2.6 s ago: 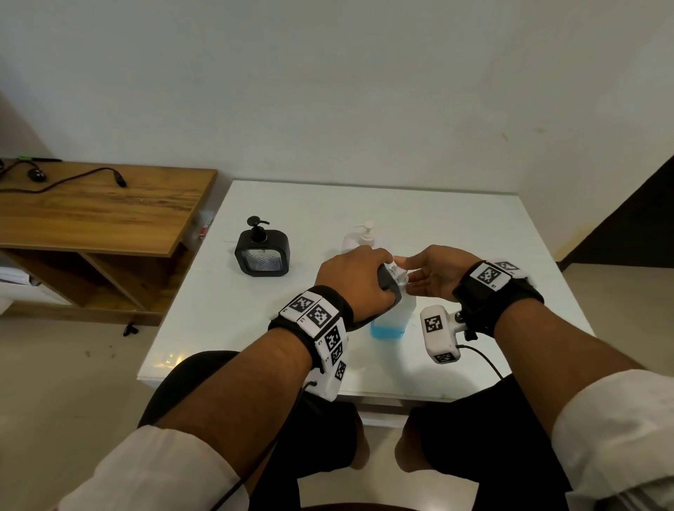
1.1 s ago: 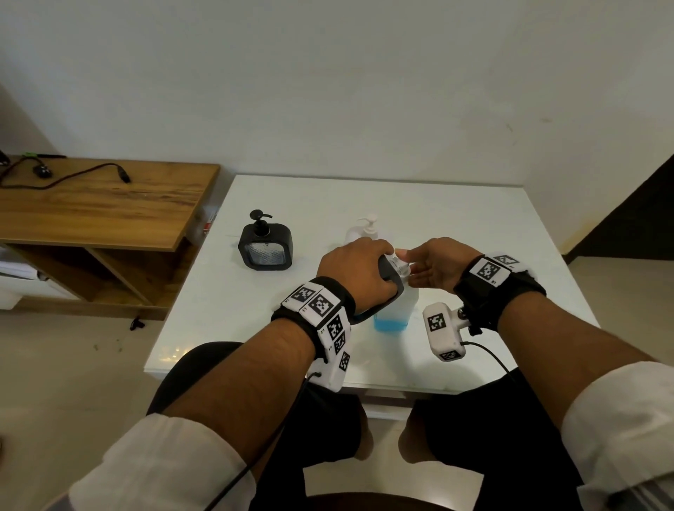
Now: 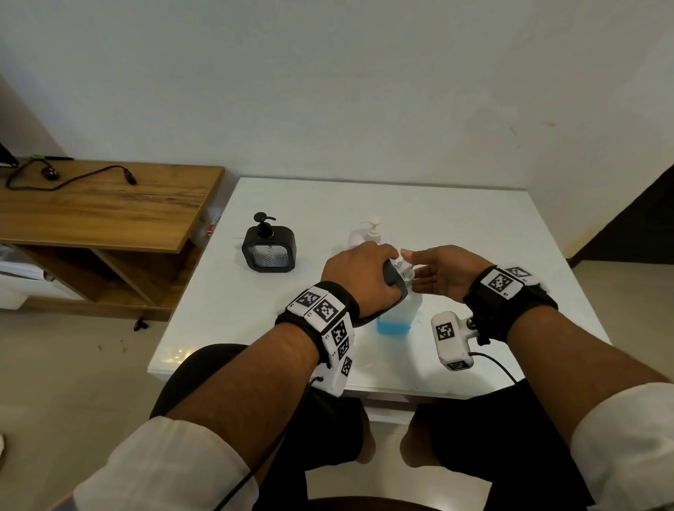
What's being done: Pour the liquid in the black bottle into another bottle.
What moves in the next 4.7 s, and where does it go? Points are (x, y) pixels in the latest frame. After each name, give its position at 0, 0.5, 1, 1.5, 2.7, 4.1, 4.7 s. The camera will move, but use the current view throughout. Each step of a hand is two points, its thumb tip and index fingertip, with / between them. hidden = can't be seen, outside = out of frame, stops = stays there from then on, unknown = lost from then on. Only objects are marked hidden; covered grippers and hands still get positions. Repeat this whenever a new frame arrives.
left hand: (401, 282)/(397, 252) (401, 282)/(397, 252) (400, 282)/(396, 252) (399, 282)/(396, 253) (402, 282)/(398, 251) (399, 277)/(390, 232) (401, 277)/(391, 233)

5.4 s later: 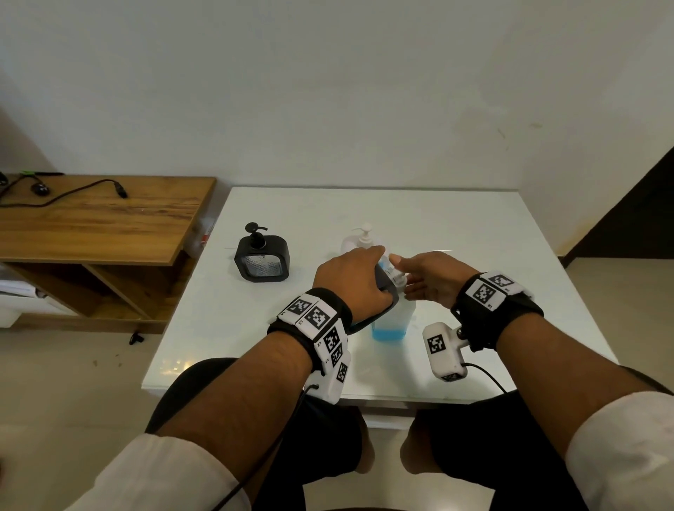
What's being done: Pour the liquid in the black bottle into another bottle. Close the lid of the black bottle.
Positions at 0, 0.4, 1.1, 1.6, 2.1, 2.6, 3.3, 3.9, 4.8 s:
black square dispenser bottle: (374, 298) (372, 299) (374, 298) (375, 299) (377, 298) (377, 299) (375, 298) (376, 299) (344, 302)
left hand: (392, 283)/(383, 241) (392, 285)/(383, 248) (392, 284)/(382, 245) (391, 286)/(385, 247) (395, 286)/(385, 248) (394, 286)/(385, 248) (392, 284)/(381, 247) (394, 285)/(385, 248) (348, 285)/(336, 263)
right hand: (387, 259)/(394, 276) (385, 259)/(392, 276) (387, 261)/(393, 274) (400, 253)/(399, 272) (389, 256)/(375, 271) (390, 259)/(379, 269) (391, 252)/(379, 268) (390, 257)/(379, 269) (390, 242)/(387, 271)

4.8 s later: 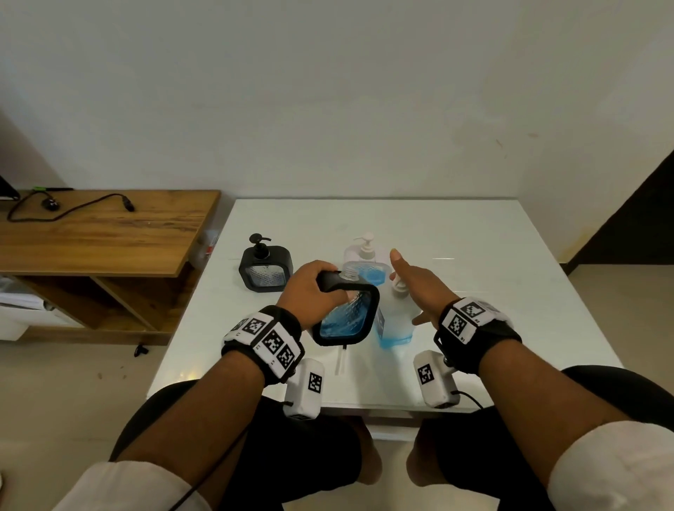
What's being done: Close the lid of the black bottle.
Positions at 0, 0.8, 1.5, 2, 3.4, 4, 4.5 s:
black square dispenser bottle: (347, 311) (364, 315) (385, 331) (382, 336) (377, 332) stops
black pump lid with tube: (341, 356) hidden hidden hidden (320, 335) (308, 326) (340, 269)
tall translucent pump bottle: (397, 314) (409, 311) (427, 303) (432, 295) stops
left hand: (350, 294)/(338, 273) (362, 308)/(353, 291) (377, 342)/(371, 311) (371, 347)/(366, 305) (284, 323)/(275, 306) (284, 314)/(276, 299) (306, 272)/(303, 269)
right hand: (390, 251)/(389, 279) (402, 296)/(414, 286) (435, 299)/(451, 296) (387, 311)/(404, 312) (310, 330)/(317, 335) (301, 333)/(307, 329) (326, 270)/(338, 269)

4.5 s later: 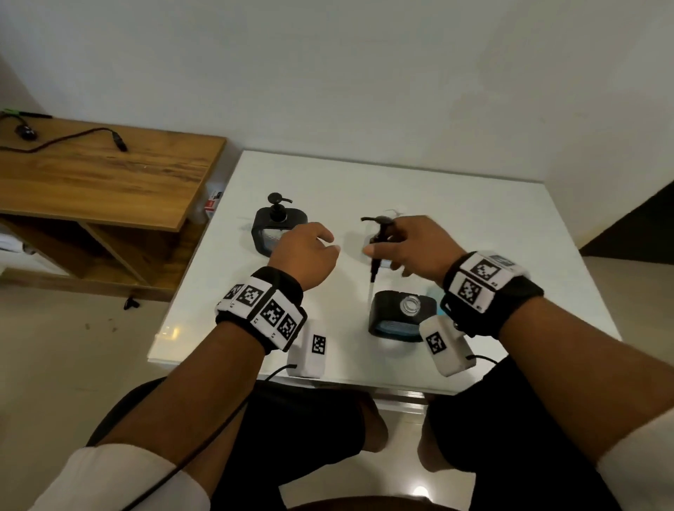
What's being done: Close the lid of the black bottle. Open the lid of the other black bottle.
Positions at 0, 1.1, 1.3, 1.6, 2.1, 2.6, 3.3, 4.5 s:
black pump lid with tube: (379, 244) (417, 273) (416, 284) (413, 299) (412, 300) (410, 295) (409, 298) (402, 301)
left hand: (338, 243)/(333, 239) (382, 291)/(393, 277) (388, 308)/(398, 285) (391, 323)/(395, 296) (391, 322)/(396, 297) (392, 321)/(394, 293) (391, 320)/(394, 292) (394, 324)/(393, 295)
right hand: (365, 245)/(376, 244) (418, 289)/(412, 274) (418, 298)/(411, 282) (416, 312)/(406, 297) (415, 307)/(402, 298) (413, 306)/(397, 274) (405, 308)/(395, 268) (400, 299)/(407, 290)

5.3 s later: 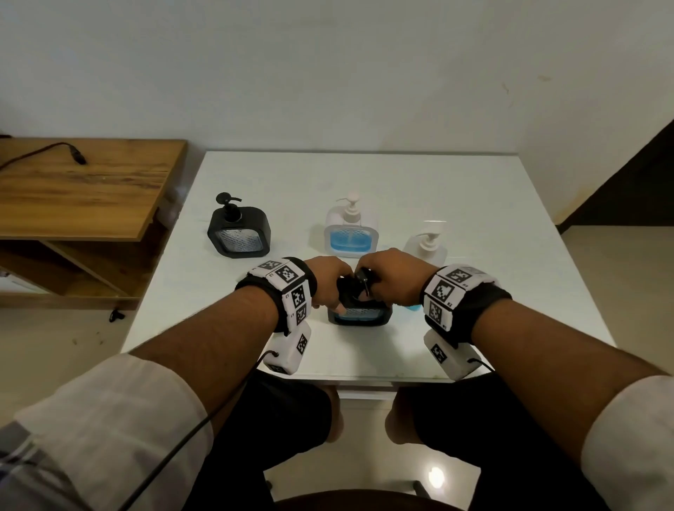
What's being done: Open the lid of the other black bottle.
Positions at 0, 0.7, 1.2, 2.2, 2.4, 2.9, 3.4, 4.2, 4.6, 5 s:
black square dispenser bottle: (359, 306) (357, 305) (354, 306) (303, 264) (294, 243) (302, 230) (298, 229) (287, 228) (288, 232) (296, 227)
black square dispenser bottle: (239, 232) (239, 232) (239, 232) (239, 232) (239, 232) (239, 232) (239, 232) (255, 230) (265, 267) (334, 291)
black pump lid with tube: (362, 281) (358, 279) (354, 280) (299, 245) (288, 228) (295, 211) stops
left hand: (344, 310)/(347, 286) (349, 311)/(348, 292) (346, 309)/(345, 292) (295, 261)/(290, 254) (285, 244)/(283, 238) (296, 228)/(294, 225) (262, 219)/(274, 211) (228, 213)/(233, 196) (244, 235)/(252, 222) (328, 271)/(336, 258)
right hand: (364, 289)/(362, 280) (346, 283)/(365, 275) (343, 281)/(361, 279) (337, 271)/(343, 245) (333, 264)/(344, 243) (329, 256)/(340, 238) (304, 246)/(315, 236) (286, 226)/(289, 211) (293, 241)/(292, 223) (344, 296)/(349, 274)

